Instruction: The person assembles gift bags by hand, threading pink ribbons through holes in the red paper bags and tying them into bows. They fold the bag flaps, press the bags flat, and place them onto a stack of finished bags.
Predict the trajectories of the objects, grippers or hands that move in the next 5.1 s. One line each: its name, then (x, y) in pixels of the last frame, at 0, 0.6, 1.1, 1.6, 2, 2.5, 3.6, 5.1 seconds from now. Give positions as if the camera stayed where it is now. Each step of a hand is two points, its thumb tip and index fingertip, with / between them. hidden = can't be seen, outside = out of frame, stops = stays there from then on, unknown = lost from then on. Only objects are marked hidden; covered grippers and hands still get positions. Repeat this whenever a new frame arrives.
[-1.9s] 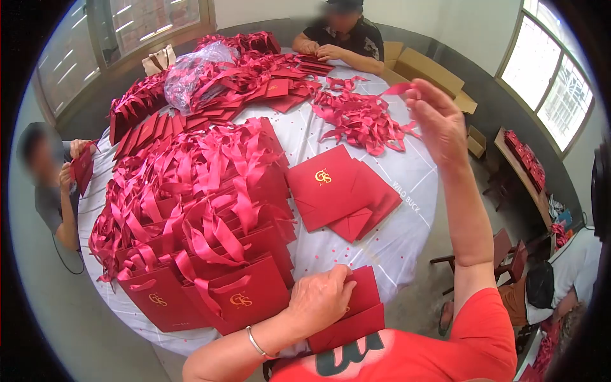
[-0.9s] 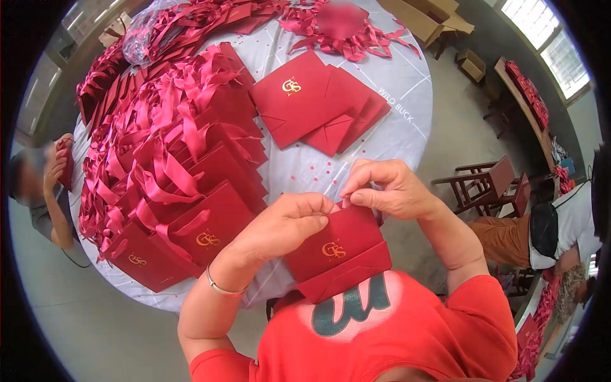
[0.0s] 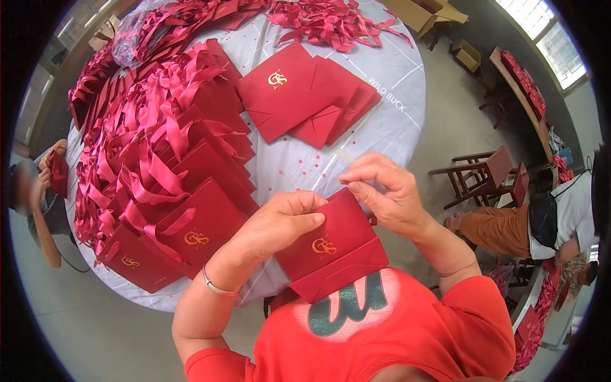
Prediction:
red paper gift bag: (331, 247) (332, 251) (333, 253) (335, 253) (334, 255) (333, 252) (332, 254) (347, 257)
pink satin ribbon: (371, 218) hidden hidden hidden hidden (342, 209) hidden (343, 216)
left hand: (323, 217)/(336, 216) (324, 221)/(335, 222) (323, 222)/(334, 223) (323, 219)/(335, 218) (323, 221)/(334, 222) (322, 216)/(336, 212) (320, 218)/(336, 204) (335, 226)/(324, 220)
right hand: (350, 187)/(347, 179) (340, 199)/(337, 195) (342, 196)/(337, 194) (340, 196)/(334, 194) (339, 197)/(334, 195) (350, 215)/(352, 209) (336, 213)/(344, 205) (324, 134)/(322, 129)

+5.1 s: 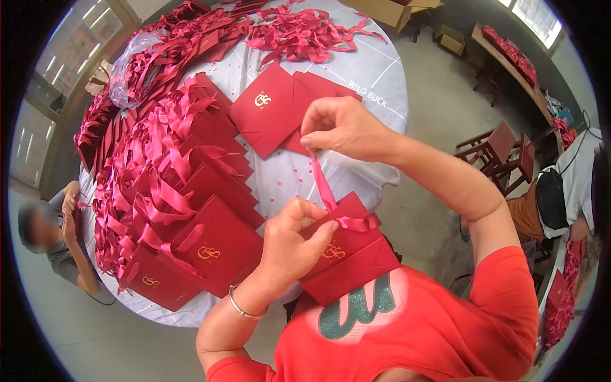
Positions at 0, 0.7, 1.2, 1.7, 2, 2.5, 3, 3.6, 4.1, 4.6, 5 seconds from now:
pink satin ribbon: (336, 212) (340, 213) (336, 215) (347, 217) (354, 217) (368, 245) (382, 283) (348, 209) (372, 196) (359, 195) (353, 193)
left hand: (331, 222)/(318, 218) (335, 219)/(321, 214) (331, 221)/(319, 216) (328, 214)/(321, 207) (333, 214)/(330, 210) (331, 211)/(328, 211) (331, 211)/(328, 212) (308, 218)/(315, 203) (308, 223)/(316, 212) (302, 225)/(317, 213) (314, 224)/(325, 215)
right hand: (305, 141)/(303, 137) (324, 177)/(340, 179) (302, 174)/(309, 178) (369, 229)/(357, 189) (379, 222)/(370, 198) (404, 264)/(376, 265) (379, 290)/(362, 294) (342, 201)/(334, 197) (368, 192)/(368, 189) (354, 188)/(355, 185) (360, 180)/(358, 176)

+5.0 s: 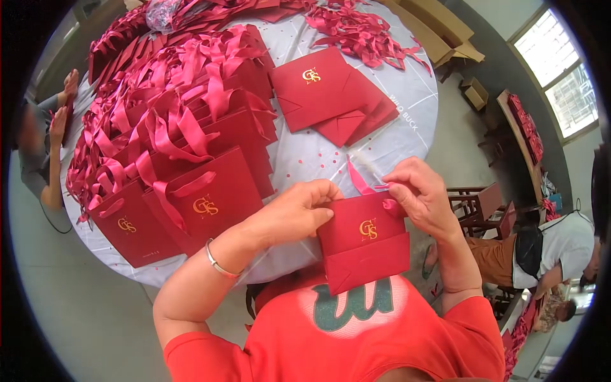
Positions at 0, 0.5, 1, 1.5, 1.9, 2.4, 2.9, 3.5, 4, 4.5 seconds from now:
pink satin ribbon: (380, 196) (362, 186) (352, 190) (348, 189) (347, 189) (345, 188) (347, 199) (372, 225) (371, 232) (380, 221)
left hand: (333, 213)/(344, 208) (337, 215)/(343, 216) (339, 217)/(349, 215) (341, 212)/(351, 212) (337, 215)/(349, 210) (327, 210)/(343, 205) (326, 212)/(341, 210) (341, 220)/(345, 201) (337, 227)/(348, 213) (345, 224)/(351, 217)
right hand: (391, 186)/(390, 182) (357, 224)/(359, 215) (369, 211)/(373, 203) (357, 219)/(361, 211) (351, 218)/(359, 216) (350, 216)/(357, 219) (338, 220)/(348, 210) (353, 205)/(338, 201) (352, 209)/(328, 195) (348, 206)/(336, 185)

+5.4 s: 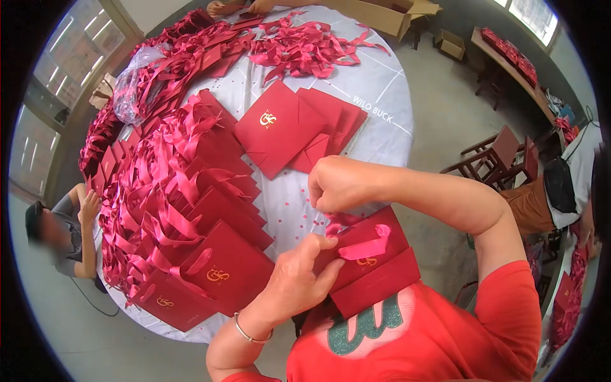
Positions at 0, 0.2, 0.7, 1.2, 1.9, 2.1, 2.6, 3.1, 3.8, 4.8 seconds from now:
red paper gift bag: (368, 263) (366, 264) (367, 265) (368, 266) (365, 270) (364, 271) (379, 248) (329, 194) (338, 227) (328, 234)
pink satin ribbon: (361, 248) (359, 246) (353, 245) (351, 242) (342, 222) (339, 223) (341, 216) (266, 182) (273, 203) (265, 204)
left hand: (340, 264)/(331, 244) (339, 261)/(329, 240) (337, 259)/(324, 239) (334, 262)/(329, 239) (334, 262)/(329, 244) (331, 259)/(327, 240) (322, 246)/(311, 221) (294, 231)/(284, 224) (313, 229)/(301, 211) (301, 221)/(293, 205)
right hand: (325, 202)/(320, 203) (327, 202)/(321, 199) (328, 201)/(323, 196) (321, 196)/(312, 194) (313, 173)/(314, 159) (369, 177)/(375, 174) (420, 242)/(412, 231) (350, 242)/(337, 225) (319, 108)/(321, 103) (319, 164)/(313, 156)

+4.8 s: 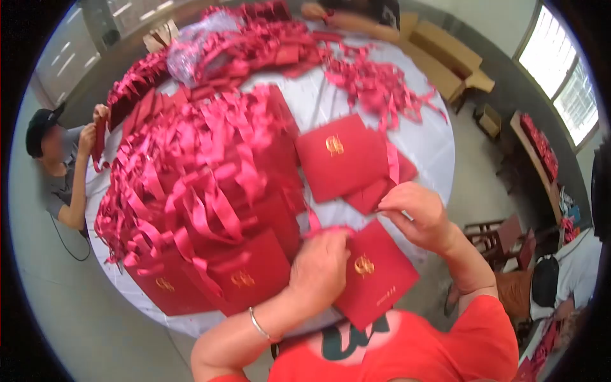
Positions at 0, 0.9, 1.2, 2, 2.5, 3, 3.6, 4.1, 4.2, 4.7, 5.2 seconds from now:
red paper gift bag: (368, 273) (360, 286) (350, 290) (359, 288) (357, 287) (358, 286) (357, 286) (358, 286) (358, 287) (357, 289) (359, 295)
pink satin ribbon: (317, 227) (336, 234) (333, 233) (345, 233) (338, 233) (339, 233) (345, 233) (351, 236) (351, 236) (350, 233) (358, 237)
pink satin ribbon: (393, 166) (409, 205) (407, 198) (411, 203) (413, 215) (412, 217) (412, 218) (410, 216) (410, 216) (412, 213) (416, 210)
left hand: (345, 254)/(346, 238) (354, 260)/(351, 256) (356, 265)/(359, 255) (353, 264)/(364, 253) (346, 260)/(354, 254) (355, 260)/(355, 255) (350, 258)/(355, 257) (349, 256)/(356, 263) (350, 257)/(356, 264) (348, 258)/(362, 254) (350, 264)/(362, 264)
right hand: (386, 211)/(388, 205) (387, 255)/(390, 247) (378, 253)/(381, 247) (378, 247)/(375, 241) (383, 263)/(385, 254) (378, 267)/(379, 259) (377, 270)/(380, 264) (378, 266)/(382, 258) (379, 267)/(382, 259) (385, 258)/(388, 252) (388, 257)/(386, 255)

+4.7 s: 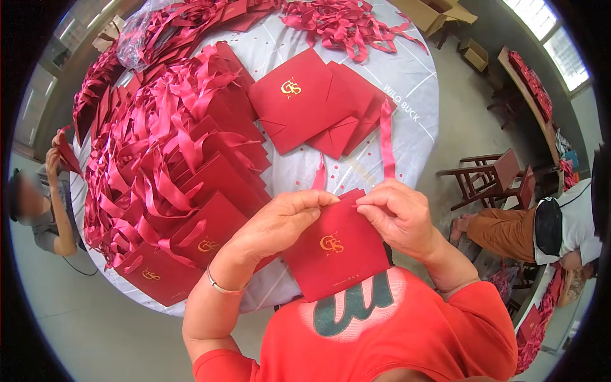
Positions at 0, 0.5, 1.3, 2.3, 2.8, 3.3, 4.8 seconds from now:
red paper gift bag: (336, 246) (338, 254) (342, 266) (340, 264) (339, 263) (338, 265) (349, 266)
pink satin ribbon: (319, 182) (327, 187) (319, 198) stops
pink satin ribbon: (388, 152) (391, 148) (391, 165) (388, 172) (386, 175) (387, 166) (363, 219)
left hand: (319, 212)/(336, 205) (322, 220)/(337, 217) (336, 232)/(345, 226) (335, 231)/(348, 222) (335, 229)/(347, 221) (336, 232)/(349, 221) (344, 240)/(336, 223)
right hand: (362, 208)/(364, 202) (364, 208)/(362, 205) (358, 209)/(358, 203) (360, 231)/(363, 228) (359, 233)/(355, 232) (351, 229)/(356, 222) (330, 152)/(331, 144)

